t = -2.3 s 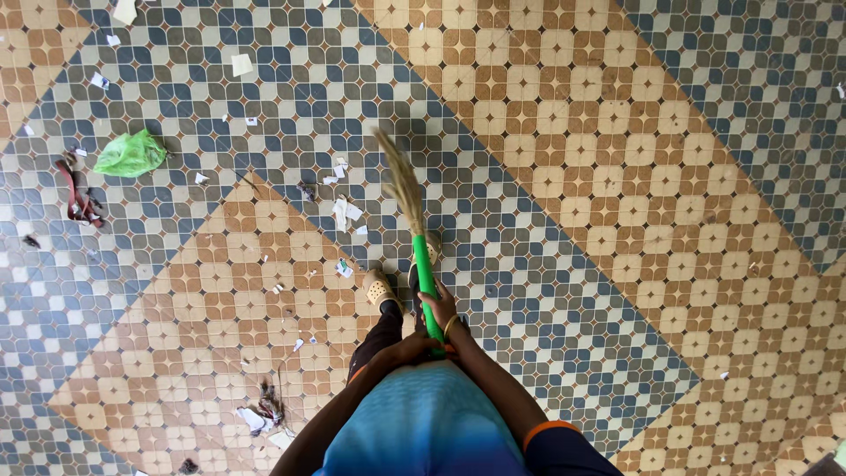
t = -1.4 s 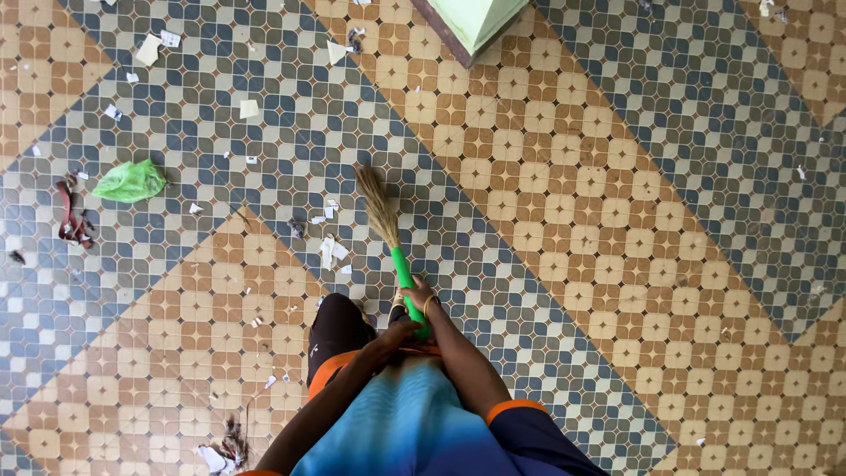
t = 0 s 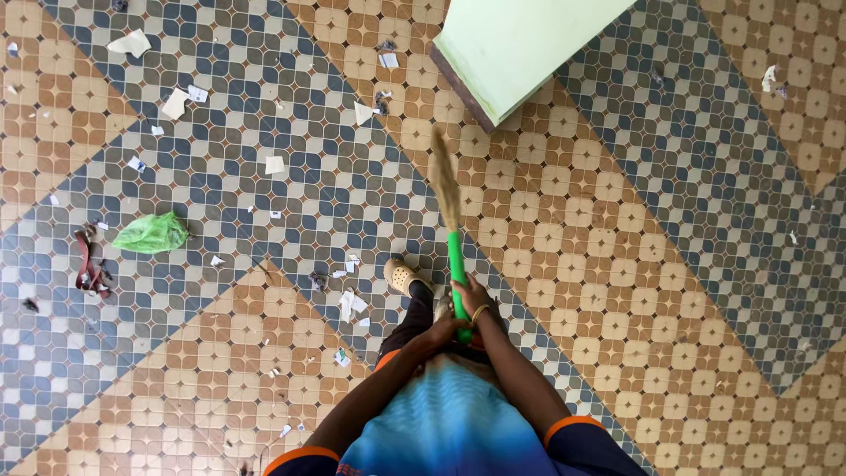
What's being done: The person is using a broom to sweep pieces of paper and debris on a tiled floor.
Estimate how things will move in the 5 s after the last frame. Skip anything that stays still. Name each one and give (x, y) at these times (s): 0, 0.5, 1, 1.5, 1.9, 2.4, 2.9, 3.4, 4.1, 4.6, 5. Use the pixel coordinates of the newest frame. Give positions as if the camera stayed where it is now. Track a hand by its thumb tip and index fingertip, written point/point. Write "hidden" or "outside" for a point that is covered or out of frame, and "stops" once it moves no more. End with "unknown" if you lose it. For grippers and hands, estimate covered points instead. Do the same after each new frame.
grass broom with green handle: (453, 235) (436, 222) (404, 187) (419, 116) (376, 120) (421, 89) (357, 103) (378, 20) outside outside outside
triangular cream paper scrap: (362, 112) (362, 112) (362, 112) (362, 112) (277, 66) (274, 171) stops
small printed paper scrap: (389, 59) (389, 59) (389, 59) (389, 59) (389, 59) (389, 59) (389, 59) (358, 22) outside (268, 79) (268, 79)
left hand: (471, 322)/(473, 315) (468, 272)/(476, 277) (455, 264)/(458, 263) (444, 166)/(451, 179) (437, 156)/(443, 168) (446, 138)/(448, 155) (395, 136)/(406, 147) (424, 103)/(430, 109) (384, 23)/(413, 36) outside/(397, 4) outside
right hand: (447, 280)/(455, 270) (431, 255)/(439, 238) (413, 233)/(423, 213) (410, 148)/(419, 151) (391, 154)/(397, 140) (413, 129)/(423, 125) (358, 128)/(364, 133) (385, 66)/(395, 69) (360, 34)/(365, 41) outside (328, 18)/(340, 13)

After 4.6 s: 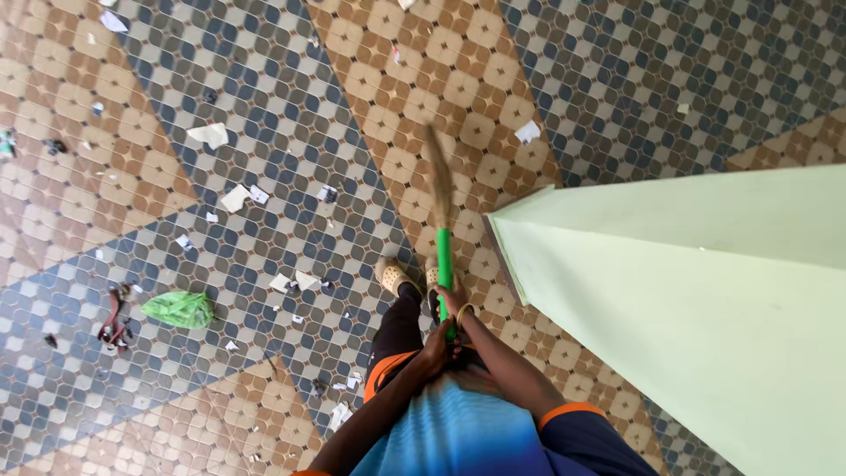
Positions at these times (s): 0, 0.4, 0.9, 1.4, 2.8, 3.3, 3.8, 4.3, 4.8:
grass broom with green handle: (443, 233) (405, 248) (424, 206) (519, 155) (449, 133) (369, 117) (429, 55) (370, 50) outside
left hand: (453, 312)/(461, 325) (424, 301)/(434, 315) (444, 298)/(452, 309) (503, 200)/(502, 223) (474, 186)/(472, 193) (428, 172)/(441, 180) (431, 132)/(441, 141) (419, 94)/(432, 102) (452, 60)/(459, 70)
right hand: (430, 280)/(439, 263) (396, 285)/(408, 266) (418, 257)/(430, 238) (492, 178)/(500, 178) (436, 167)/(443, 166) (385, 159)/(393, 142) (413, 99)/(432, 92) (378, 90)/(381, 85) (421, 13)/outside

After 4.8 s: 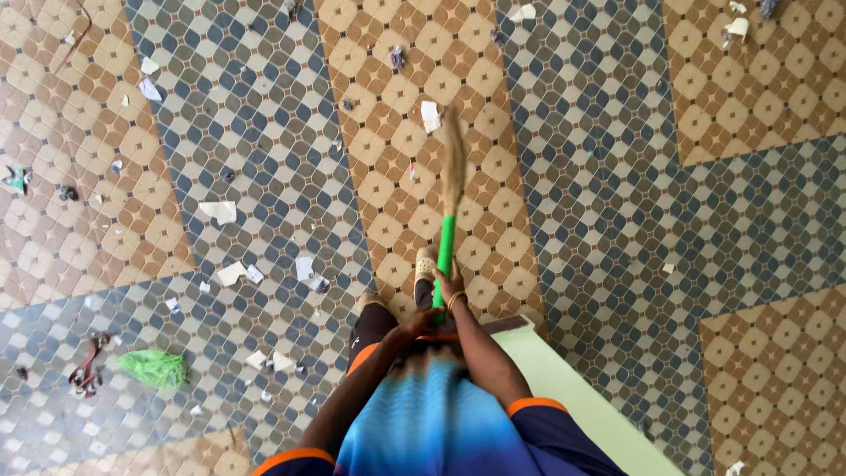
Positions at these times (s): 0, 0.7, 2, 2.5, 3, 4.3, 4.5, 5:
grass broom with green handle: (448, 219) (384, 215) (387, 111) (489, 82) (439, 82) outside outside outside
folded white paper piece: (430, 115) (430, 115) (275, 39) (247, 127) stops
crumpled purple wrapper: (397, 58) (397, 58) (397, 58) (397, 58) (397, 58) outside outside (321, 79)
left hand: (446, 308)/(451, 310) (425, 273)/(433, 278) (445, 173)/(446, 182) (472, 141)/(468, 160) (471, 129)/(472, 145) (439, 37)/(443, 53) (421, 29)/(429, 43) outside/(473, 2)
right hand: (427, 259)/(450, 240) (386, 252)/(397, 235) (400, 155)/(406, 143) (461, 113)/(474, 114) (430, 121)/(433, 119) (406, 34)/(419, 34) (386, 19)/(401, 21) outside

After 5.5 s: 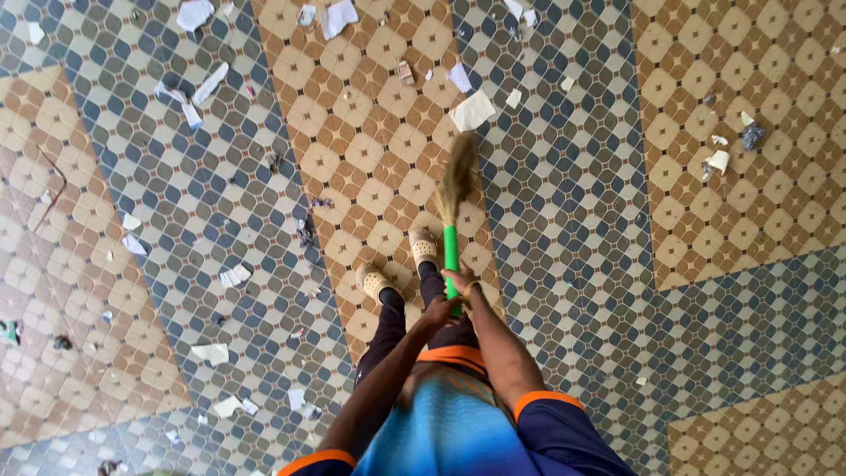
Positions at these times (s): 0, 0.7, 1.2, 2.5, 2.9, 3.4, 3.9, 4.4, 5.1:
grass broom with green handle: (449, 229) (495, 181) (447, 191) (417, 157) (545, 189) (587, 183) (593, 165) (667, 185) (656, 113)
large cream paper sheet: (472, 111) (472, 111) (412, 104) (351, 153) stops
lavender paper piece: (460, 78) (460, 78) (460, 78) (353, 24) (302, 71) stops
small brown wrapper: (404, 73) (404, 73) (404, 73) (306, 2) (231, 45) stops
left hand: (464, 290)/(470, 302) (477, 274)/(479, 277) (464, 269)/(466, 275) (440, 246)/(446, 251) (505, 263)/(494, 271) (570, 232)/(560, 247) (596, 252)/(590, 264) (636, 226)/(624, 241) (653, 200)/(641, 215)
right hand: (436, 265)/(443, 254) (468, 232)/(484, 219) (440, 243)/(453, 223) (409, 213)/(423, 189) (506, 222)/(512, 219) (550, 207)/(551, 207) (576, 209)/(571, 203) (628, 194)/(624, 198) (628, 154)/(625, 151)

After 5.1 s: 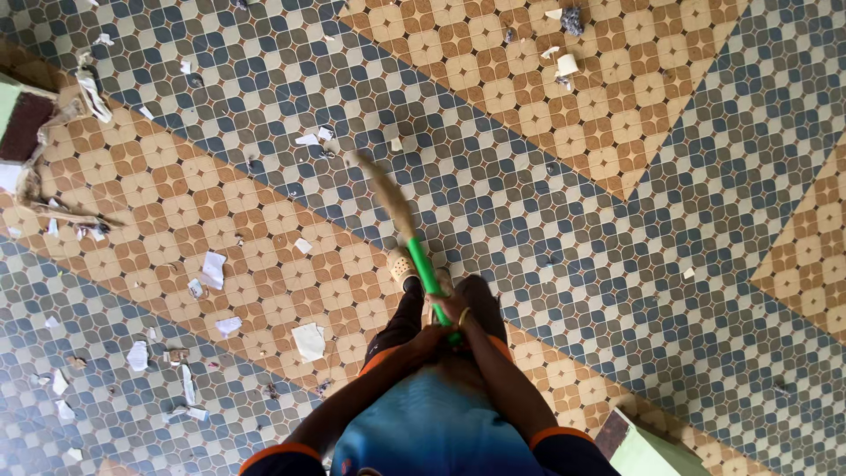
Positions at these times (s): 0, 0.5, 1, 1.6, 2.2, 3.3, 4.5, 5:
grass broom with green handle: (412, 242) (448, 192) (447, 180) (525, 136) (520, 86) (603, 32) outside outside
small cream paper scrap: (395, 144) (395, 144) (358, 123) (334, 160) stops
crushed white paper cup: (566, 65) (566, 65) (566, 65) (566, 65) (566, 65) outside outside (295, 132)
left hand: (462, 320)/(468, 330) (470, 250)/(478, 261) (503, 264)/(502, 266) (546, 195)/(547, 207) (547, 174)/(540, 184) (633, 109)/(627, 123) (623, 69)/(622, 73) (659, 22)/(651, 37)
right hand: (420, 292)/(424, 274) (439, 233)/(445, 216) (460, 236)/(466, 214) (508, 175)/(521, 162) (514, 139)/(523, 130) (599, 72)/(600, 69) (572, 48)/(572, 35) (633, 9)/(643, 11)

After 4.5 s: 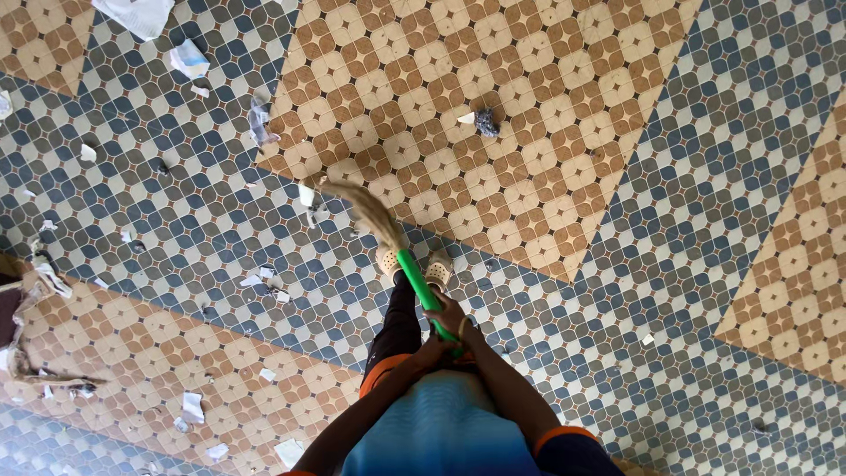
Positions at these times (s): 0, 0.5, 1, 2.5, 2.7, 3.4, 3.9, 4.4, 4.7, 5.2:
grass broom with green handle: (403, 254) (510, 192) (421, 227) (267, 271) (296, 251) (241, 321) (231, 186) (197, 196) (180, 201) (158, 112)
crushed white paper cup: (307, 196) (237, 298) stops
crumpled dark grey wad: (485, 123) (485, 123) (378, 152) (232, 273) (232, 273) (168, 340) (221, 324) stops
small pointed cream paper scrap: (467, 119) (467, 119) (379, 125) hidden (236, 268) stops
crumpled clear plastic wrapper: (260, 120) (260, 120) (260, 120) (260, 120) (260, 120) (260, 120) (260, 120) (93, 169) (42, 216) (27, 225)
left hand: (463, 339)/(467, 333) (500, 271)/(500, 274) (461, 301)/(465, 305) (349, 326)/(358, 320) (358, 320)/(369, 317) (325, 348)/(316, 339) (286, 253)/(302, 254) (258, 223)/(272, 227) (258, 231)/(271, 228) (204, 161)/(224, 163)
right hand: (418, 312)/(424, 280) (483, 240)/(500, 226) (428, 282)/(437, 253) (308, 318)/(309, 292) (324, 302)/(332, 274) (272, 345)/(276, 338) (251, 231)/(265, 212) (227, 228)/(232, 203) (214, 231)/(223, 210) (173, 148)/(189, 139)

